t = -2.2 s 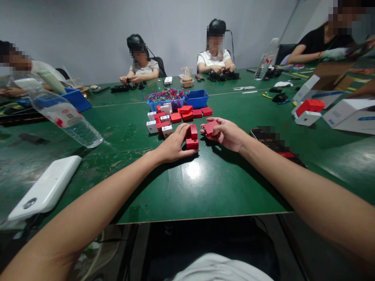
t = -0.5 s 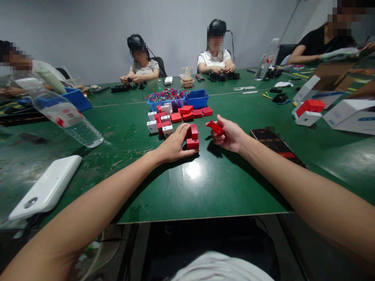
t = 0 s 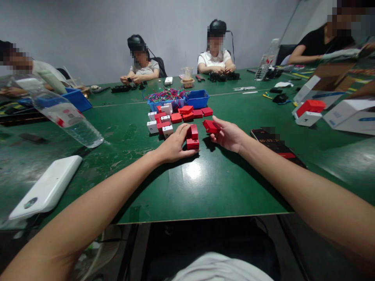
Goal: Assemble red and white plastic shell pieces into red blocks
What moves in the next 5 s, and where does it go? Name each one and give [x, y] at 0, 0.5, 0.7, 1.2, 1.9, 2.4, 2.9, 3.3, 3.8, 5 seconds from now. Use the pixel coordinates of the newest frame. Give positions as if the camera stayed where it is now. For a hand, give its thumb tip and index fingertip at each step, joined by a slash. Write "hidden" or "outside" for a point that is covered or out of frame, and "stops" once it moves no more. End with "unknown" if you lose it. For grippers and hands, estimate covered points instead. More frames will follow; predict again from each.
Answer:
red plastic shell pieces: [211, 127] [209, 127] [211, 128] [210, 127] [209, 131] [208, 132] [206, 135] [206, 136] [216, 134] [225, 135]
right hand: [212, 118]/[208, 124] [206, 136]/[207, 124] [208, 136]/[208, 125] [204, 135]/[201, 127] [203, 124]/[201, 127] [203, 126]/[200, 126] [201, 132]/[201, 127] [202, 135]/[201, 127] [209, 119]/[207, 122] [220, 106]/[219, 127]

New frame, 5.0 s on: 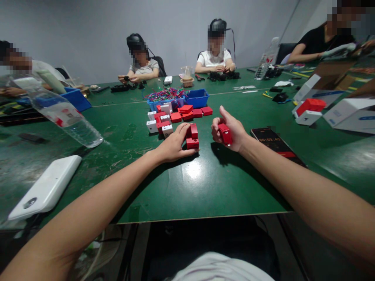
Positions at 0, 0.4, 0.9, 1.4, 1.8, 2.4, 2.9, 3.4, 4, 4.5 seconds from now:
red plastic shell pieces: [225, 134] [219, 137] [210, 133] [206, 130] [206, 125] [205, 122] [203, 122] [197, 125] [192, 125] [191, 132]
left hand: [198, 152]/[197, 126] [198, 152]/[195, 126] [198, 152]/[196, 126] [198, 152]/[196, 126] [198, 152]/[196, 126] [198, 152]/[196, 127] [199, 154]/[197, 126] [196, 140]/[194, 118] [187, 130]/[187, 124] [184, 131]/[188, 124]
right hand: [220, 105]/[218, 126] [218, 114]/[208, 127] [207, 120]/[205, 126] [202, 133]/[204, 124] [205, 117]/[204, 124] [202, 127]/[207, 122] [203, 126]/[201, 121] [203, 129]/[194, 122] [200, 131]/[193, 122] [195, 140]/[190, 132]

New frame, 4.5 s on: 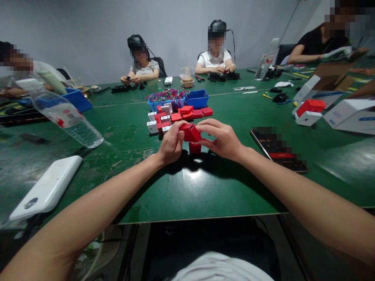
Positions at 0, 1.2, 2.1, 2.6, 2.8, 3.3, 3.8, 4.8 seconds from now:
left hand: [184, 132]/[188, 125] [201, 156]/[194, 119] [199, 149]/[193, 118] [200, 150]/[193, 123] [200, 150]/[191, 125] [201, 152]/[191, 127] [201, 155]/[191, 127] [201, 157]/[193, 125]
right hand: [195, 141]/[191, 133] [192, 145]/[193, 126] [192, 147]/[192, 127] [193, 143]/[191, 122] [193, 143]/[190, 122] [196, 144]/[192, 127] stops

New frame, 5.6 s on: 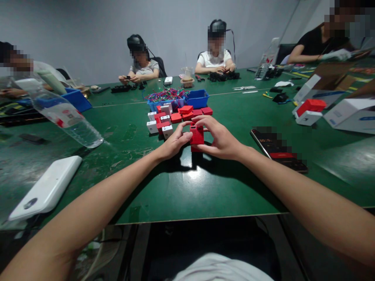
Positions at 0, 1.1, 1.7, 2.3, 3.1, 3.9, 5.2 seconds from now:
left hand: [192, 131]/[195, 123] [194, 132]/[196, 123] [194, 132]/[196, 123] [195, 133]/[196, 124] [203, 138]/[198, 133] [202, 138]/[196, 133] [202, 137]/[199, 133]

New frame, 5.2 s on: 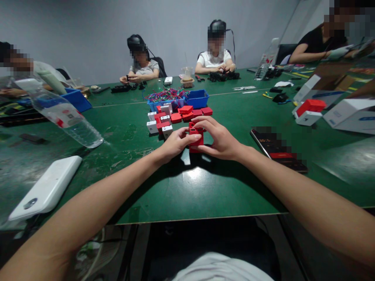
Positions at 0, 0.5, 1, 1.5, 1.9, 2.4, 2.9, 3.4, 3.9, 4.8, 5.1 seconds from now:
right hand: [195, 147]/[193, 131] [196, 147]/[193, 131] [192, 148]/[188, 124] [193, 147]/[187, 130] [192, 148]/[186, 131] [192, 147]/[187, 129] [194, 149]/[187, 130] [194, 148]/[188, 130] [192, 149]/[187, 130] [193, 142]/[188, 132] [193, 142]/[188, 133]

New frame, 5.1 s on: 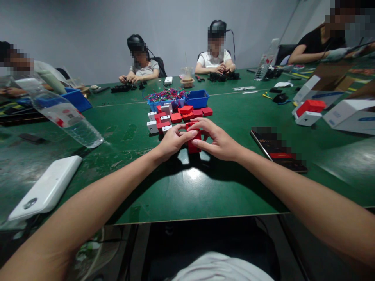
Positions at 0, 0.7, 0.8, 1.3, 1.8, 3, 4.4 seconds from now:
red plastic shell pieces: [194, 135] [194, 135] [194, 135] [193, 134] [194, 133] [195, 134] [186, 138]
red plastic block: [194, 149] [194, 149] [194, 149] [193, 149] [194, 149] [194, 149] [190, 157]
left hand: [200, 132]/[194, 129] [199, 132]/[195, 129] [199, 132]/[195, 130] [202, 144]/[196, 132] [204, 140]/[198, 133] [205, 141]/[198, 134] [176, 122]/[187, 133]
right hand: [193, 143]/[189, 133] [193, 142]/[189, 132] [193, 142]/[189, 132] [191, 153]/[188, 130] [192, 153]/[189, 128] [196, 146]/[190, 129] [189, 137]/[183, 133]

